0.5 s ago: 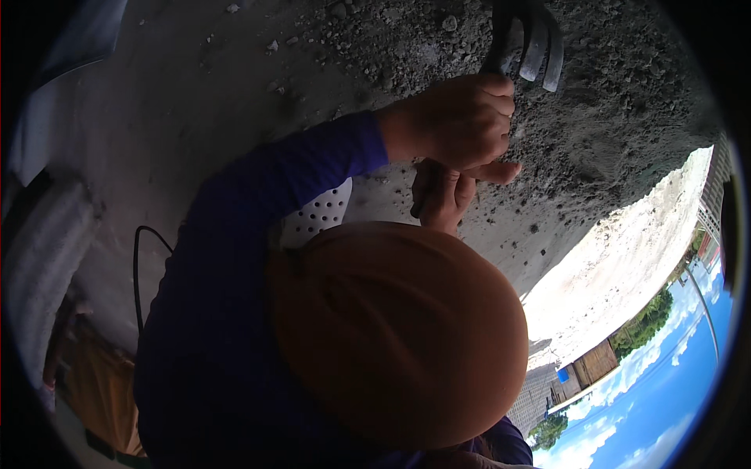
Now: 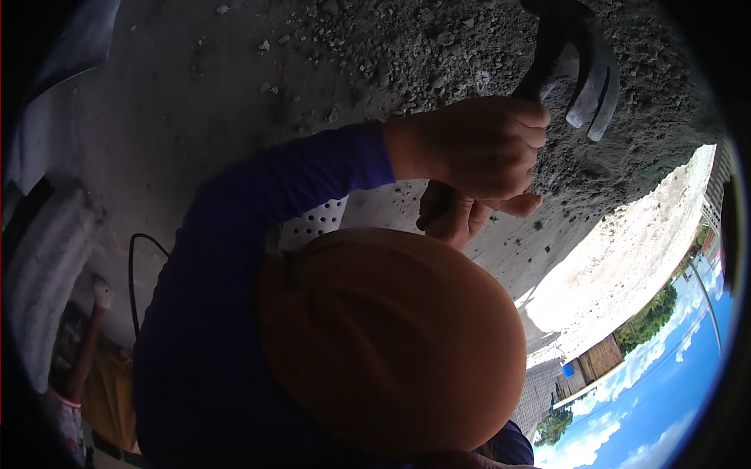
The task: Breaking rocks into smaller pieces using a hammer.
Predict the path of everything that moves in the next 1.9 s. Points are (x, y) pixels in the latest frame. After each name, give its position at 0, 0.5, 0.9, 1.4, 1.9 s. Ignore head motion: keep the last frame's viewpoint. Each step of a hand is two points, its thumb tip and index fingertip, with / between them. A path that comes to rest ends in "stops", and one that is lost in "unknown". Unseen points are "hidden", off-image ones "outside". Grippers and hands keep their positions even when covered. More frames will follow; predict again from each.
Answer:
claw hammer: (534, 82) (468, 93) (443, 85) (436, 81) (472, 75)
left hand: (527, 199)/(482, 165) (489, 183)/(451, 164) (472, 156)/(438, 145) (471, 156)/(434, 143) (491, 175)/(450, 152)
right hand: (471, 187)/(445, 176) (444, 180)/(427, 176) (437, 167)/(418, 163) (429, 157)/(411, 158) (436, 172)/(420, 165)

